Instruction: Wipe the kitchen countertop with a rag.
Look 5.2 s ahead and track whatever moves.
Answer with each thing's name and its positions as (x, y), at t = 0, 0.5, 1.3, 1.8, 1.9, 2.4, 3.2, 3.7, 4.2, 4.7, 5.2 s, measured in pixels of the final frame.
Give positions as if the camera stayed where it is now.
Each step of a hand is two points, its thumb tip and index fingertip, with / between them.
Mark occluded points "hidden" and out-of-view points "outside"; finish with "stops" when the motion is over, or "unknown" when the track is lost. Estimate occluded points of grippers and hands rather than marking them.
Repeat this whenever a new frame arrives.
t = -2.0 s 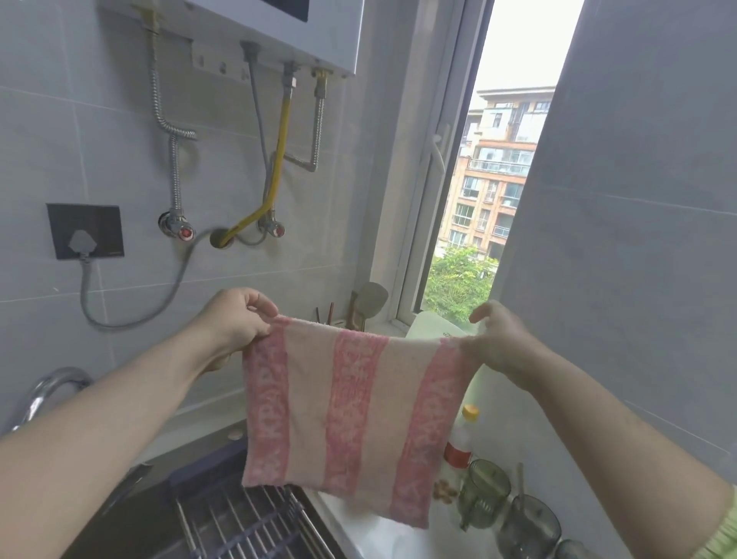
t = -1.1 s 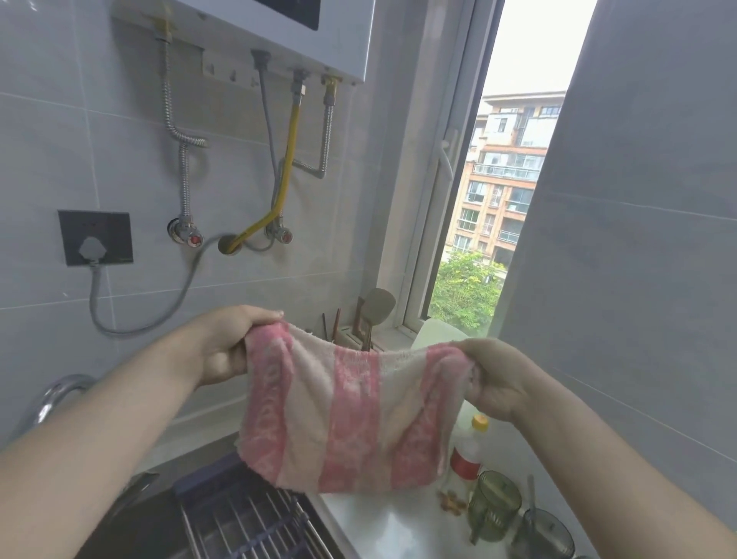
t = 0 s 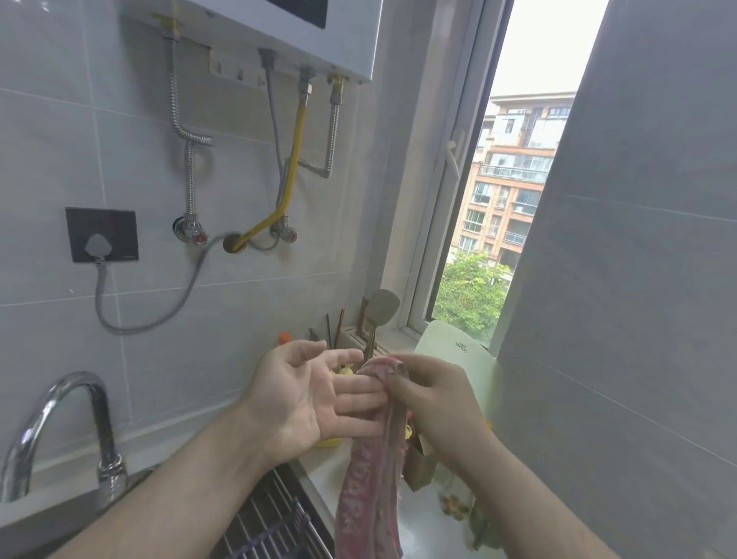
pink and white striped rag: (373, 467) (371, 451) (362, 451) (387, 465) (386, 475) (386, 443) (432, 405) outside hidden hidden hidden
left hand: (335, 348)/(370, 356) (352, 410)/(338, 400) (312, 339)/(342, 352) (363, 421)/(382, 420) (355, 417)/(357, 393) (356, 404)/(357, 361) (406, 312)/(416, 322) outside unknown
right hand: (387, 377)/(369, 365) (406, 366)/(397, 344) (377, 416)/(367, 385) (404, 431)/(394, 376) (406, 435)/(395, 386) (423, 410)/(416, 374) (490, 352)/(450, 363) outside unknown

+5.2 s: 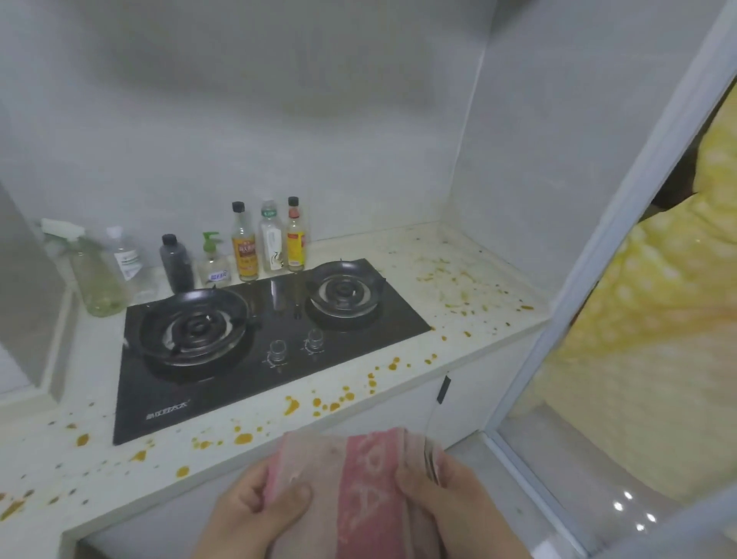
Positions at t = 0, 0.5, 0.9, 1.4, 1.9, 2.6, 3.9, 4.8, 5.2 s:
pink and white striped rag: (354, 496) (490, 376) (542, 330) (510, 297) (520, 268) (539, 281) (520, 300) stops
left hand: (332, 509)/(317, 454) (467, 366)/(465, 341) (518, 316)/(520, 304) (494, 297)/(497, 283) (509, 246)/(515, 258) (516, 267)/(530, 269) (432, 302)/(415, 296) (419, 299)/(398, 306) (402, 329)/(391, 312)
right hand: (393, 476)/(382, 457) (518, 351)/(510, 349) (554, 315)/(541, 303) (522, 287)/(515, 284) (508, 266)/(500, 262) (531, 286)/(525, 279) (518, 305)/(523, 298) (510, 305)/(524, 301) (514, 311)/(527, 309)

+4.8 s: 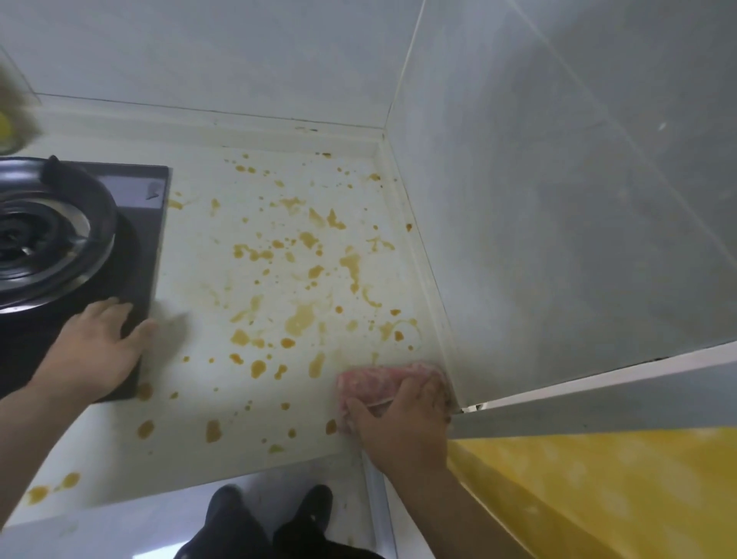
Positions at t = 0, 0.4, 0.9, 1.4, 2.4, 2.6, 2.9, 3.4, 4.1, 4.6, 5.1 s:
pink and white striped rag: (389, 394) (387, 399) (376, 344) (388, 381) (370, 299) (373, 314) (370, 309) (362, 267) (363, 271) (359, 240) (377, 240)
left hand: (156, 319)/(125, 310) (103, 366)/(116, 316) (125, 361)/(129, 327) (120, 366)/(117, 337) (121, 376)/(117, 343) (122, 383)/(117, 350) (125, 387)/(123, 353) (120, 390)/(118, 352) (142, 350)/(114, 318) (146, 376)/(133, 345) (162, 359)/(132, 330)
right hand: (349, 403)/(410, 385) (357, 414)/(404, 407) (358, 350)/(389, 331) (359, 402)/(403, 373) (356, 307)/(377, 311) (350, 324)/(377, 327) (347, 312)/(391, 291) (343, 267)/(377, 254) (345, 271)/(379, 253) (352, 244)/(368, 221) (378, 267)/(386, 238)

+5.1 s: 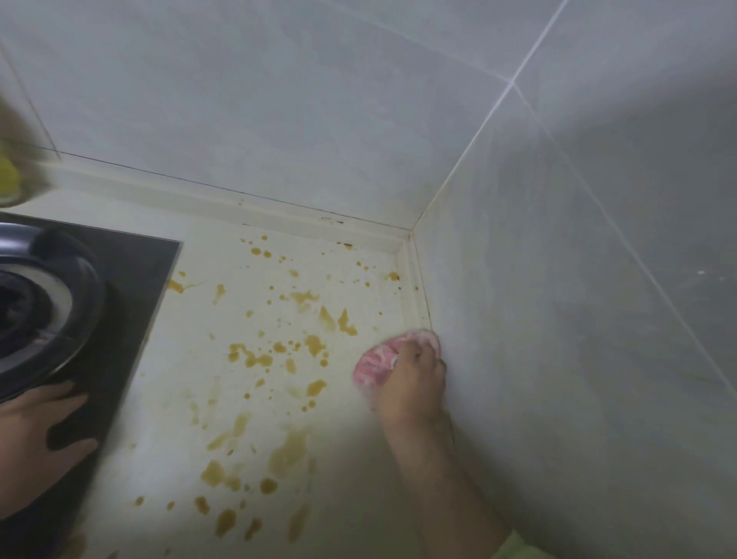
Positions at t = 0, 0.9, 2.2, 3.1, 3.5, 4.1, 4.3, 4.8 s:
pink and white striped rag: (391, 361) (378, 335) (362, 347) (363, 317) (366, 308) (363, 278) (363, 283) (358, 262)
left hand: (115, 464)/(90, 413) (85, 457)/(80, 405) (78, 464)/(73, 411) (132, 295)/(133, 267) (162, 252)/(144, 239) (156, 266)/(145, 249) (159, 266)/(148, 248) (158, 260)/(149, 245)
right hand: (388, 394)/(401, 361) (379, 352)/(390, 332) (349, 355)/(371, 342) (338, 321)/(370, 317) (349, 312)/(377, 305) (347, 278)/(369, 276) (348, 288)/(366, 293) (339, 261)/(362, 266)

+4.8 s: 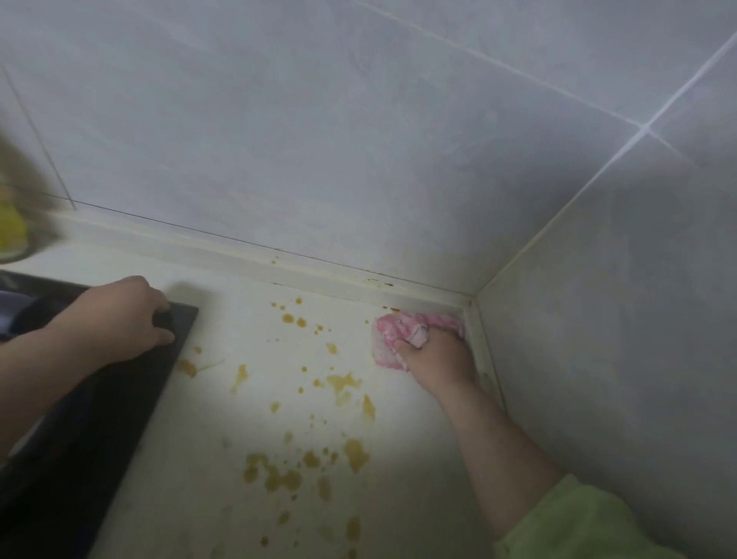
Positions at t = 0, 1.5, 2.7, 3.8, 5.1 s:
pink and white striped rag: (411, 337) (371, 318) (292, 276) (342, 315) (311, 307)
right hand: (389, 337)/(413, 339) (366, 314)/(387, 327) (299, 272)/(305, 279) (335, 311)/(356, 313) (312, 301)/(328, 301)

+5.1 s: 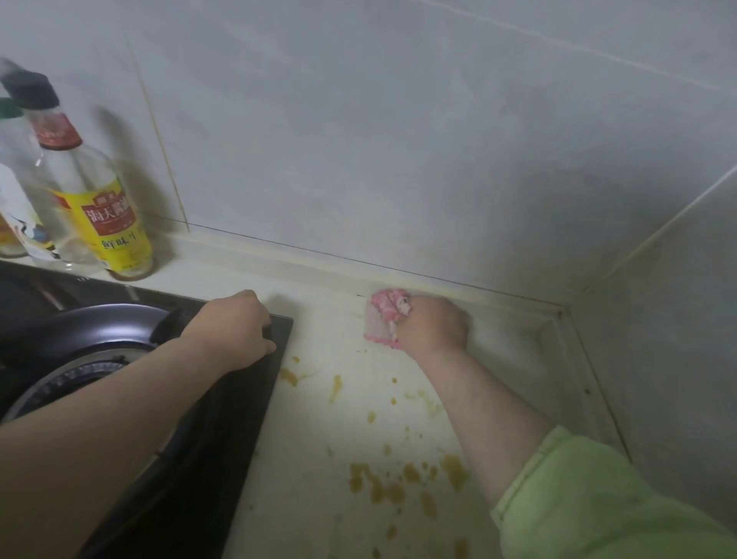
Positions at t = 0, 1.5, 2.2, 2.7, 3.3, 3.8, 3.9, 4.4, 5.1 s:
pink and white striped rag: (394, 318) (328, 368) (304, 406) (315, 393) (314, 402) (294, 456) (288, 439) (304, 402) (405, 409)
left hand: (278, 339)/(262, 334) (223, 465)/(227, 362) (223, 464)/(231, 360) (196, 451)/(217, 384) (197, 449)/(213, 395) (196, 452)/(210, 401) (197, 450)/(210, 400) stops
right hand: (396, 312)/(409, 312) (326, 381)/(309, 352) (300, 414)/(282, 386) (311, 400)/(297, 373) (315, 405)/(297, 381) (299, 467)/(277, 439) (291, 453)/(276, 446) (302, 414)/(292, 393) (382, 401)/(399, 374)

